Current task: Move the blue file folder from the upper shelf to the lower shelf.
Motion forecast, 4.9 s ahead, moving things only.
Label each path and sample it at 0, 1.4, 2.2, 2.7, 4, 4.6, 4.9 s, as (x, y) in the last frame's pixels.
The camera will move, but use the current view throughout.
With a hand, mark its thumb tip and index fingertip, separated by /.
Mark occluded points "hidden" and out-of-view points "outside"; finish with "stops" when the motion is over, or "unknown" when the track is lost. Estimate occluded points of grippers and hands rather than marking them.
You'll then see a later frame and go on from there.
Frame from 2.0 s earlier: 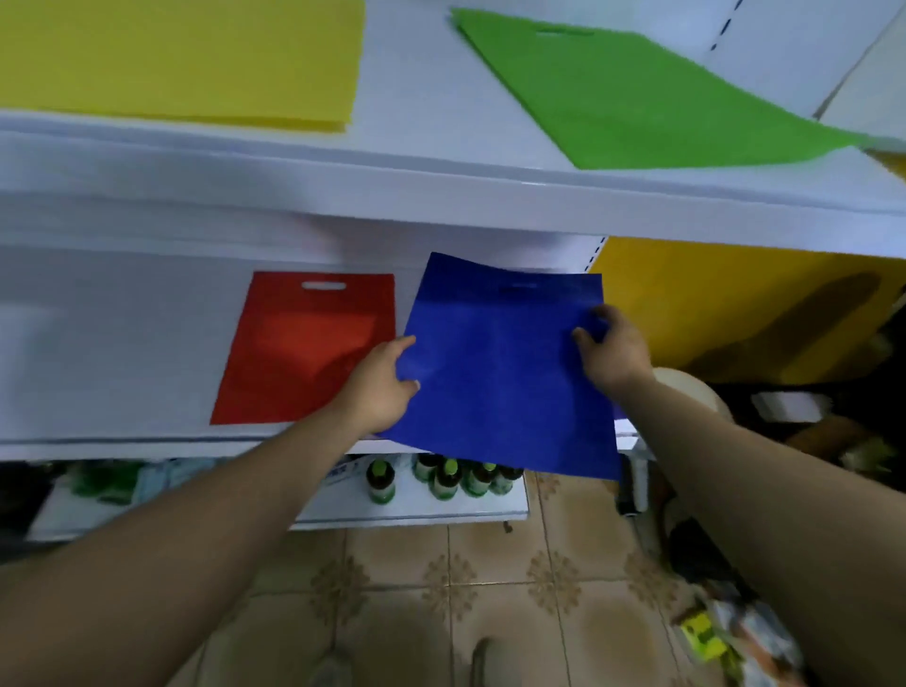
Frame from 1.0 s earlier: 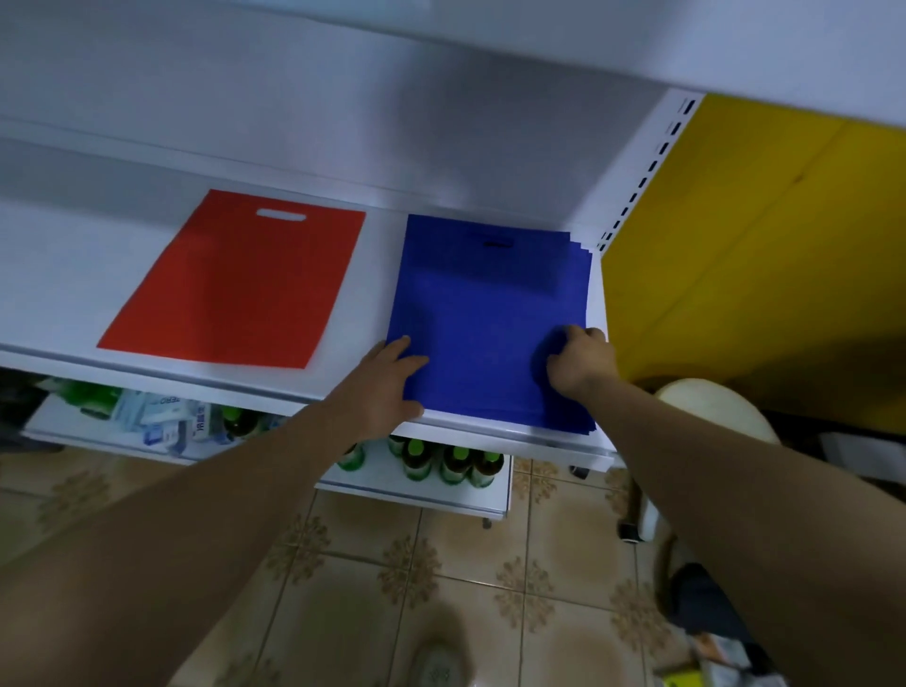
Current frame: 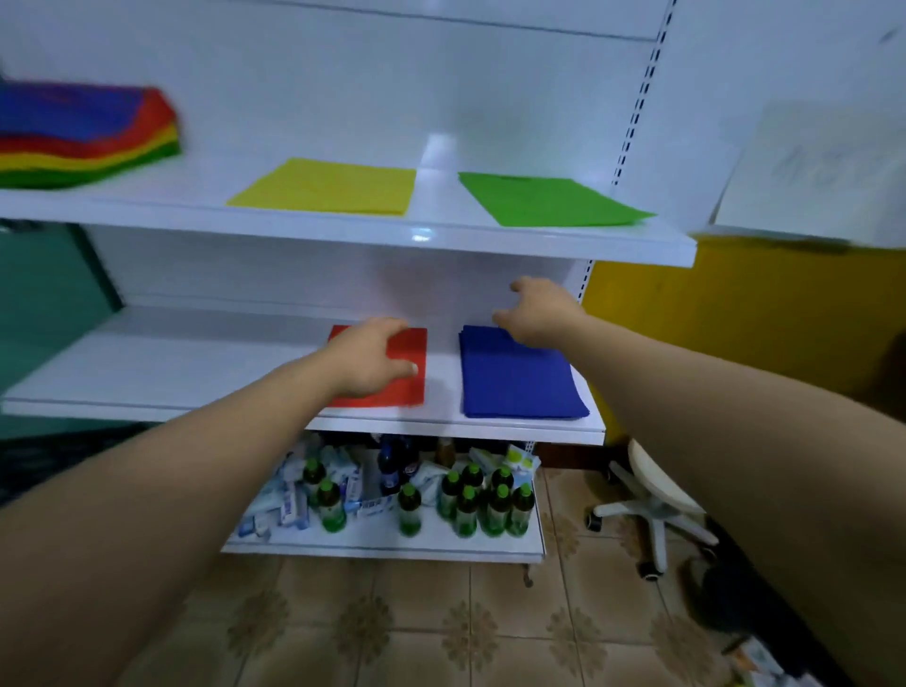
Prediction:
blue flat bag with handle slot: (68, 112) (68, 112) (91, 138) (65, 79) (475, 406) (478, 403) (493, 383)
left hand: (417, 367)/(408, 319) outside outside/(1, 124) outside (356, 379)/(379, 330) (402, 390)/(406, 360) (434, 375)/(431, 350)
right hand: (494, 310)/(515, 287) outside/(44, 72) (114, 123)/(156, 105) (65, 8)/outside (575, 358)/(626, 331) (538, 356)/(558, 345) (547, 351)/(554, 336)

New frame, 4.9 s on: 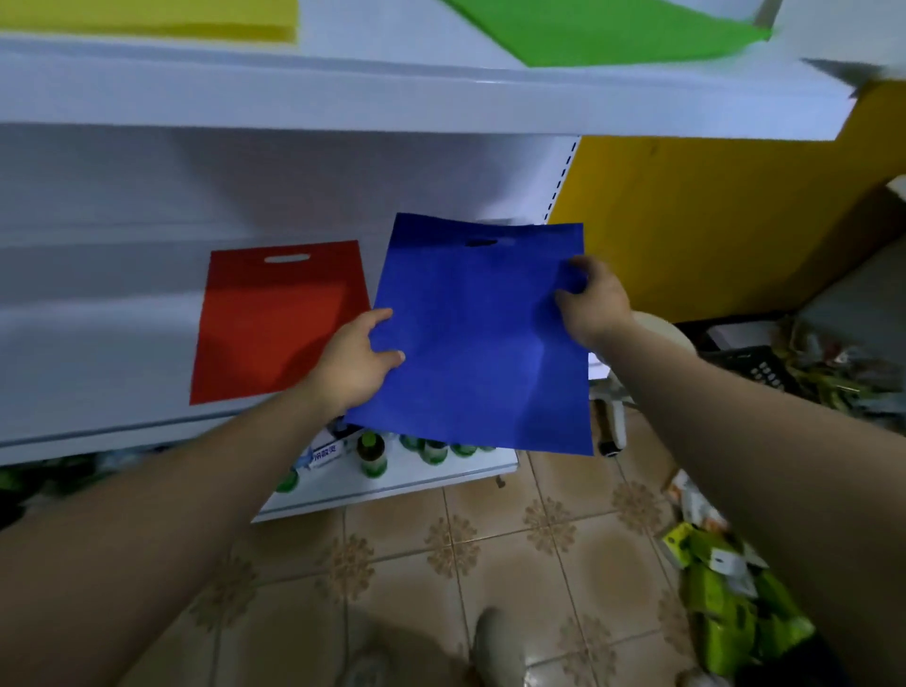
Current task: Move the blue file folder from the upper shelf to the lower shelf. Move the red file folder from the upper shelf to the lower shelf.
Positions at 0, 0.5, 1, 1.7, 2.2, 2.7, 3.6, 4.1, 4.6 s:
blue flat bag with handle slot: (481, 333) (494, 303) (499, 299) stops
left hand: (401, 347)/(387, 304) (454, 323)/(427, 287) (487, 371)/(457, 323) (481, 373)/(449, 309) (71, 526)/outside unknown
right hand: (564, 288)/(569, 259) (539, 271)/(545, 252) (529, 295)/(541, 276) (550, 287)/(569, 247) (230, 84)/outside unknown

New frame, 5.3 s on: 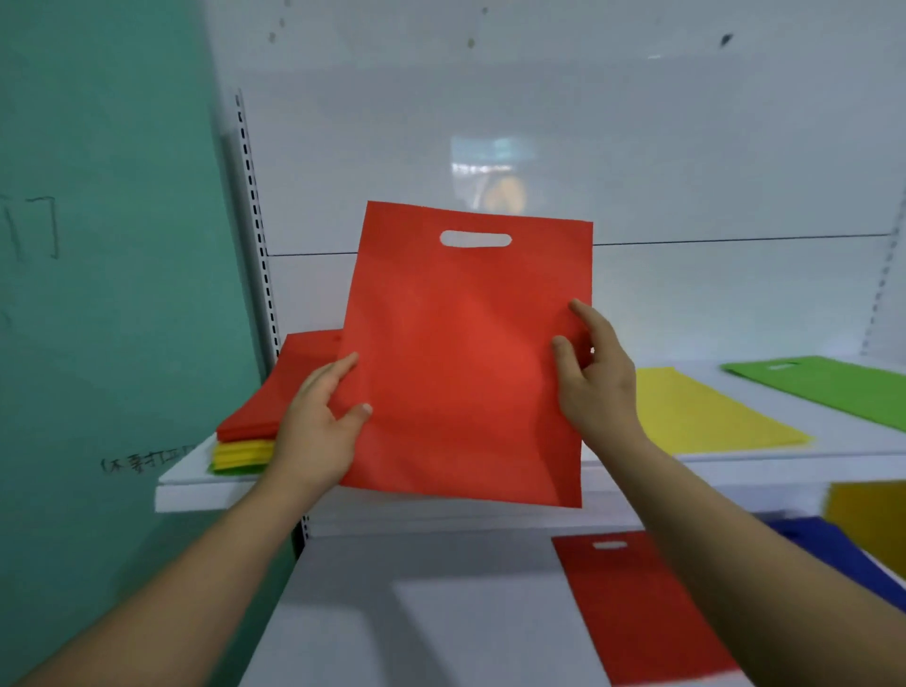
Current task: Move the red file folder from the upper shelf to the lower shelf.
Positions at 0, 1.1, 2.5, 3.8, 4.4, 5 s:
red flat bag with handle slot: (467, 357) outside (630, 614) (616, 587) stops
left hand: (366, 405)/(357, 351) outside (619, 627)/(592, 605) (677, 681)/(632, 635) outside/(635, 612) (420, 524)/(382, 464)
right hand: (558, 338)/(570, 299) outside (686, 574)/(685, 554) (709, 598)/(707, 576) (754, 574)/(736, 509) (468, 409)/(476, 369)

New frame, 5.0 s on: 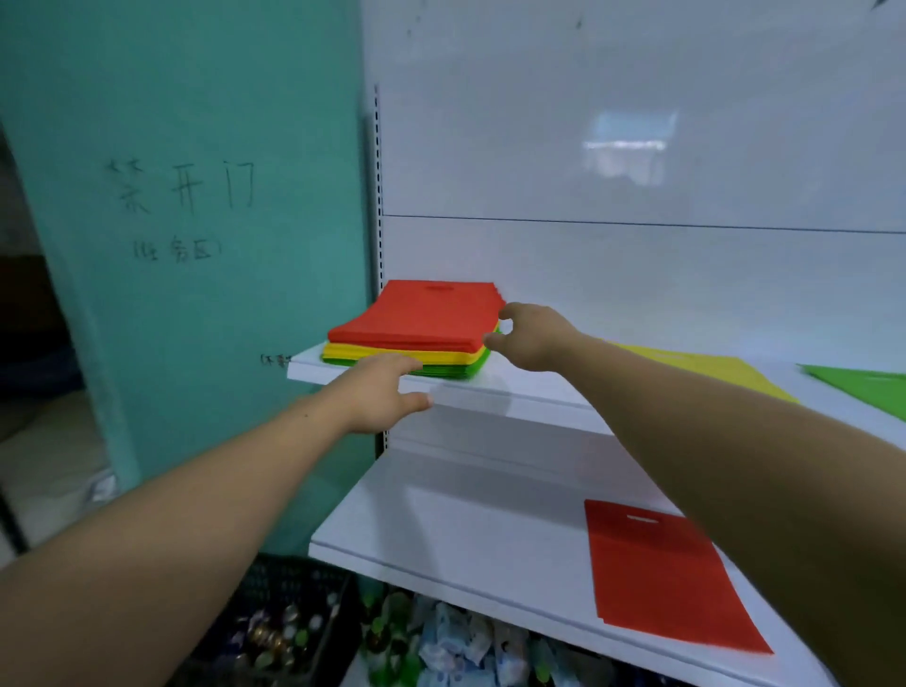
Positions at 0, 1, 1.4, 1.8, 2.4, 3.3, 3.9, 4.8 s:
red flat bag with handle slot: (425, 312) (429, 316) (433, 321) (437, 303) (491, 320) (541, 597) (620, 613) (636, 577)
left hand: (431, 396)/(419, 360) (398, 328)/(391, 317) (401, 328)/(394, 314) (399, 332)/(392, 314) (421, 319)/(422, 282) (441, 583)/(447, 528) (551, 594)/(548, 550) (622, 577)/(592, 539)
right hand: (484, 332)/(503, 309) (455, 313)/(491, 306) (473, 320)/(499, 307) (481, 283)/(479, 263) (562, 282)/(567, 252) (633, 575)/(652, 545) (723, 585)/(730, 566) (694, 551)/(705, 539)

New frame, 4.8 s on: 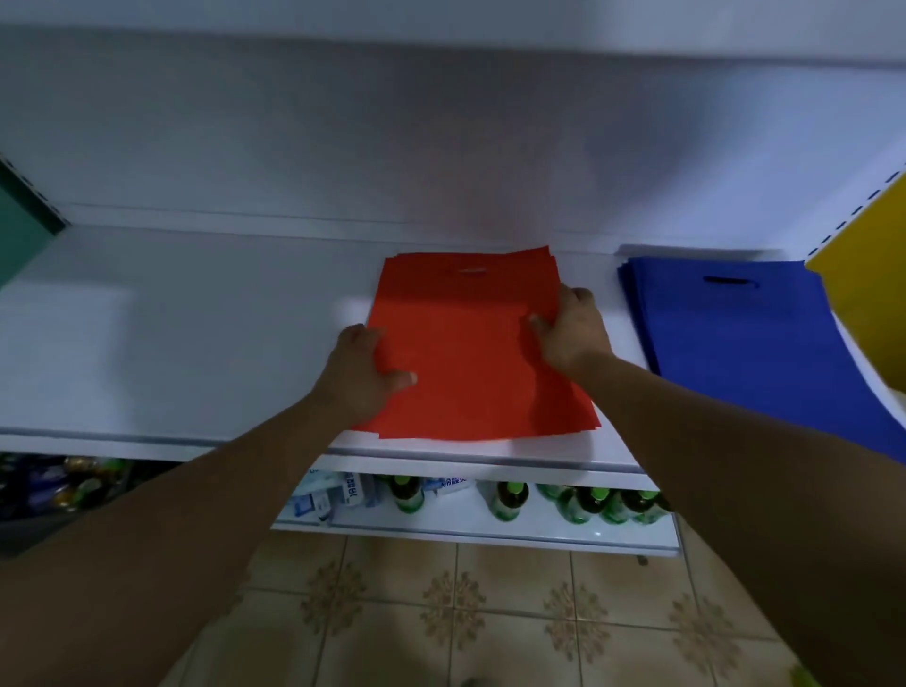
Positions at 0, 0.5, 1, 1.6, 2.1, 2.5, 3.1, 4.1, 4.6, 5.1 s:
red flat bag with handle slot: (467, 347) (470, 348) (484, 324) stops
left hand: (415, 374)/(382, 324) (434, 439)/(423, 368) (432, 435)/(415, 361) outside/(149, 473) unknown
right hand: (530, 313)/(552, 290) (527, 356)/(553, 331) (526, 349)/(556, 328) (274, 462)/(411, 294) unknown

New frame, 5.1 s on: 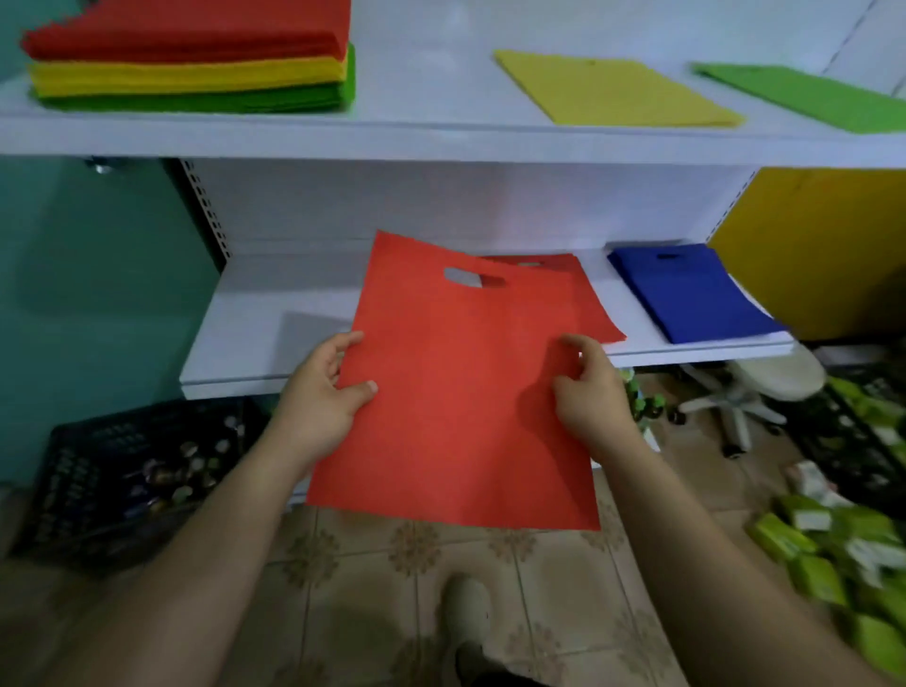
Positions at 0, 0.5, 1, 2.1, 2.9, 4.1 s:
red flat bag with handle slot: (460, 390) (573, 411) (618, 342) (558, 301) (646, 313) hidden
left hand: (377, 378)/(372, 328) (490, 436)/(479, 381) (553, 367)/(548, 339) (551, 355)/(523, 319) (539, 324)/(504, 271) (162, 46)/(120, 0)
right hand: (564, 376)/(557, 332) (648, 393)/(661, 365) (670, 317)/(668, 302) (579, 304)/(581, 292) (557, 239)/(553, 201) (291, 21)/(336, 7)

